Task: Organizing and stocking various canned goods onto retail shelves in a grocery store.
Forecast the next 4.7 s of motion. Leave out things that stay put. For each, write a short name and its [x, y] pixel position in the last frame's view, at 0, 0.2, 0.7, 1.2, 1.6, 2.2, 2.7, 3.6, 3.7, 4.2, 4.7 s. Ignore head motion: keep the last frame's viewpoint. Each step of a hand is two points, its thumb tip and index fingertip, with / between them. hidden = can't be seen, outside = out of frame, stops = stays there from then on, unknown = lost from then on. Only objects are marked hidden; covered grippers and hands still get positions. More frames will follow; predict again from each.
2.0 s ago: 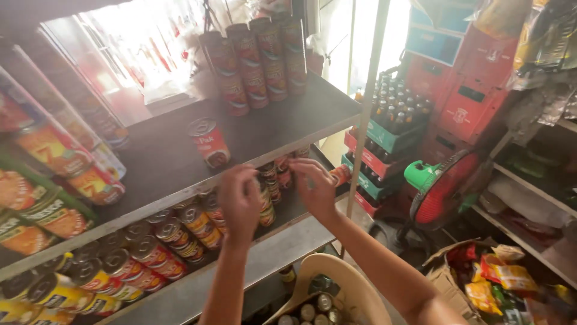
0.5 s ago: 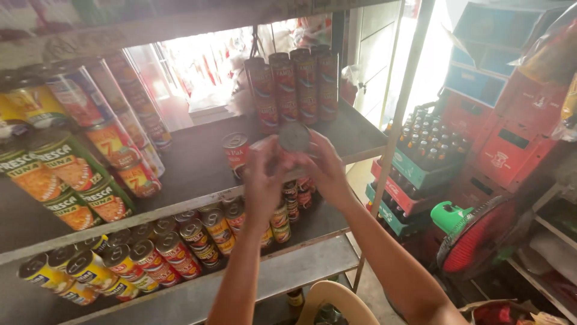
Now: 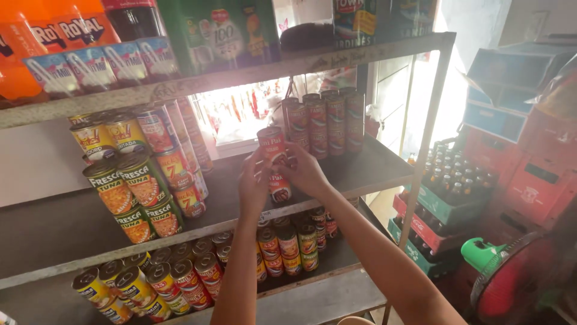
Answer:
red Uni Pak squid can: [279, 188] [279, 188] [271, 181] [273, 168] [274, 153] [275, 150] [276, 150] [274, 154] [274, 155] [279, 154] [279, 154]
red Uni Pak squid can: [273, 149] [273, 146] [264, 145] [267, 134] [270, 122] [271, 123] stops
left hand: [268, 161]/[261, 147] [270, 166]/[263, 156] [265, 165]/[260, 160] [267, 155]/[261, 148] [272, 142]/[266, 132] [270, 142]/[266, 136] [273, 144]/[267, 132] [267, 143]/[265, 137] [271, 145]/[263, 135] [292, 202]/[293, 186] [353, 273]/[352, 259]
right hand: [276, 166]/[279, 141] [277, 169]/[279, 152] [268, 169]/[272, 157] [269, 155]/[272, 148] [265, 139]/[273, 135] [267, 144]/[280, 138] [272, 150]/[279, 136] [271, 157]/[284, 132] [269, 156]/[287, 127] [301, 203]/[294, 180] [357, 272]/[348, 255]

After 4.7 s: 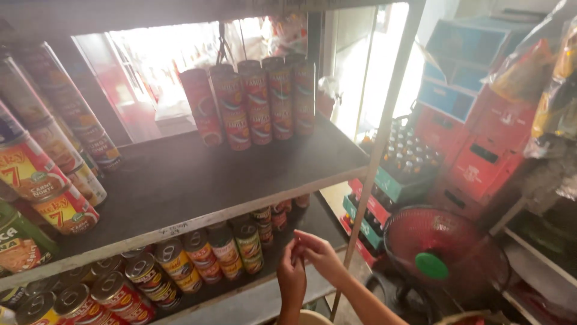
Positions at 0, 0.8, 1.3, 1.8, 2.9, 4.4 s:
black Family's sardines can: [262, 216] [274, 211] [299, 219] [235, 164] [230, 165] [230, 165]
dark Young's Town sardines can: [265, 235] hidden hidden hidden [264, 221] [206, 116]
left hand: [297, 252]/[296, 237] [300, 243]/[276, 229] unknown
right hand: [301, 251]/[293, 233] [285, 228]/[282, 210] [309, 238]/[310, 207] [253, 174]/[250, 152] [273, 229]/[269, 214] [223, 142]/[225, 111]

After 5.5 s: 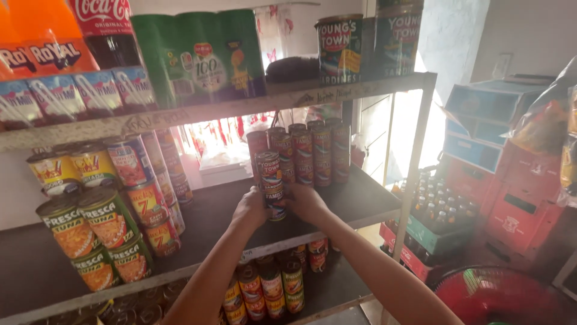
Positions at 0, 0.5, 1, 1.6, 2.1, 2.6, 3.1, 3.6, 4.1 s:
black Family's sardines can: [275, 203] [265, 194] [267, 187] [271, 193] [275, 188] stops
dark Young's Town sardines can: [270, 170] [259, 163] [262, 157] [267, 164] [272, 159] stops
red Uni Pak squid can: hidden hidden hidden hidden [322, 255] [322, 255] [325, 250] [346, 263] [339, 260]
left hand: [276, 214]/[259, 197] [265, 200]/[253, 185] [269, 193]/[253, 182] [269, 198]/[258, 181] [333, 282]/[334, 269] [357, 294]/[355, 284] [338, 263]/[322, 251] [360, 274]/[343, 261] [355, 274]/[333, 251]
right hand: [281, 204]/[285, 198] [266, 194]/[275, 192] [271, 190]/[271, 189] [276, 194]/[275, 193] [345, 300]/[338, 277] [364, 301]/[356, 286] [341, 260]/[337, 246] [361, 273]/[359, 258] [359, 274]/[357, 249]

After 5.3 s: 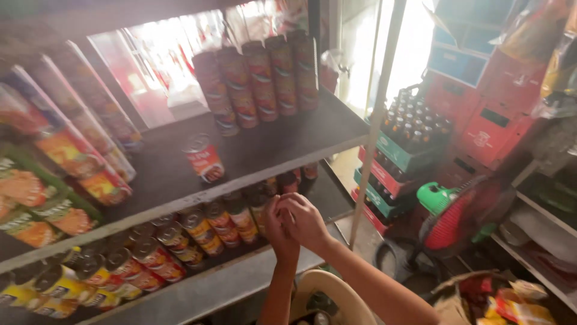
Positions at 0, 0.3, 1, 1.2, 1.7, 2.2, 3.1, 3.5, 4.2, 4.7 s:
red Uni Pak squid can: [205, 160] [205, 160] [205, 160] [205, 160] [205, 160] [205, 160] [195, 159] [193, 154] [184, 128] [196, 114]
red Uni Pak squid can: [289, 194] [289, 194] [299, 194] [306, 201] [315, 186] [197, 119] [170, 110] [170, 108] [167, 88] [186, 75]
left hand: [288, 218]/[276, 204] [308, 211]/[298, 198] [303, 207]/[291, 197] [308, 208]/[297, 200] [321, 201]/[299, 190] [204, 144]/[175, 124] [174, 139]/[169, 128] [172, 136]/[172, 125] [170, 111]/[170, 103] [189, 97]/[182, 90]
right hand: [284, 215]/[278, 209] [311, 209]/[308, 205] [303, 202]/[300, 189] [314, 198]/[305, 194] [325, 200]/[320, 173] [222, 138]/[215, 100] [185, 146]/[184, 117] [186, 149]/[183, 120] [177, 122]/[187, 104] [191, 120]/[204, 92]

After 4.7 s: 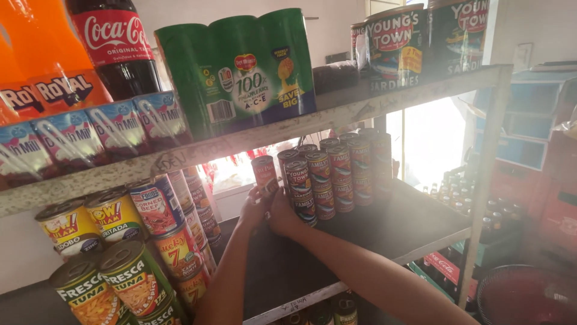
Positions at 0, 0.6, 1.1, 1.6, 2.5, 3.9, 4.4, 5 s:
red Uni Pak squid can: [270, 206] [270, 203] [277, 198] [284, 192] stops
red Uni Pak squid can: [265, 173] [264, 173] [268, 176] [272, 160] stops
red Uni Pak squid can: hidden hidden hidden hidden hidden [423, 297] [313, 241] [328, 237]
left hand: [270, 192]/[259, 185] [268, 195]/[257, 185] [267, 197]/[255, 189] [388, 297]/[375, 266] [415, 282]/[402, 270] unknown
right hand: [267, 213]/[280, 187] [265, 216]/[269, 196] [267, 220]/[273, 193] [398, 308]/[384, 278] [427, 284]/[418, 275] [462, 315]/[444, 271] [344, 252]/[335, 218] [426, 318]/[413, 292]

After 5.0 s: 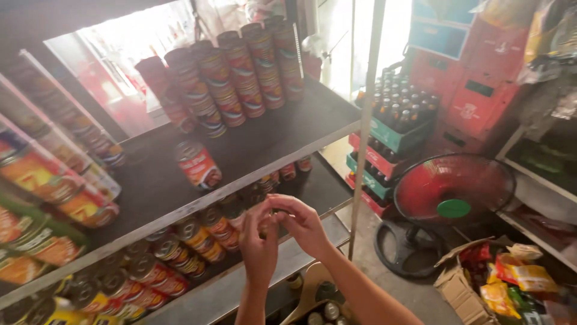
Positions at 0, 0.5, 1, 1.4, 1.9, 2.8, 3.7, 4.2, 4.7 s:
red Uni Pak squid can: [199, 166] [199, 166] [199, 166] [199, 166] [199, 166] [199, 166] [198, 146] [192, 129] [189, 121]
red Uni Pak squid can: hidden hidden hidden [314, 157] [317, 161] [170, 109] [176, 104] [170, 90] [172, 81]
left hand: [274, 216]/[267, 201] [324, 184]/[317, 168] [300, 164]/[290, 160] [318, 165]/[308, 157] [324, 179]/[307, 171] [176, 135]/[162, 123] [201, 154]/[177, 148] [189, 135]/[170, 124] [194, 130]/[183, 127]
right hand: [280, 216]/[271, 200] [325, 183]/[317, 169] [311, 154]/[305, 155] [318, 161]/[318, 146] [336, 172]/[330, 145] [192, 129]/[186, 102] [209, 159]/[215, 150] [195, 147]/[196, 143] [198, 151]/[193, 139]

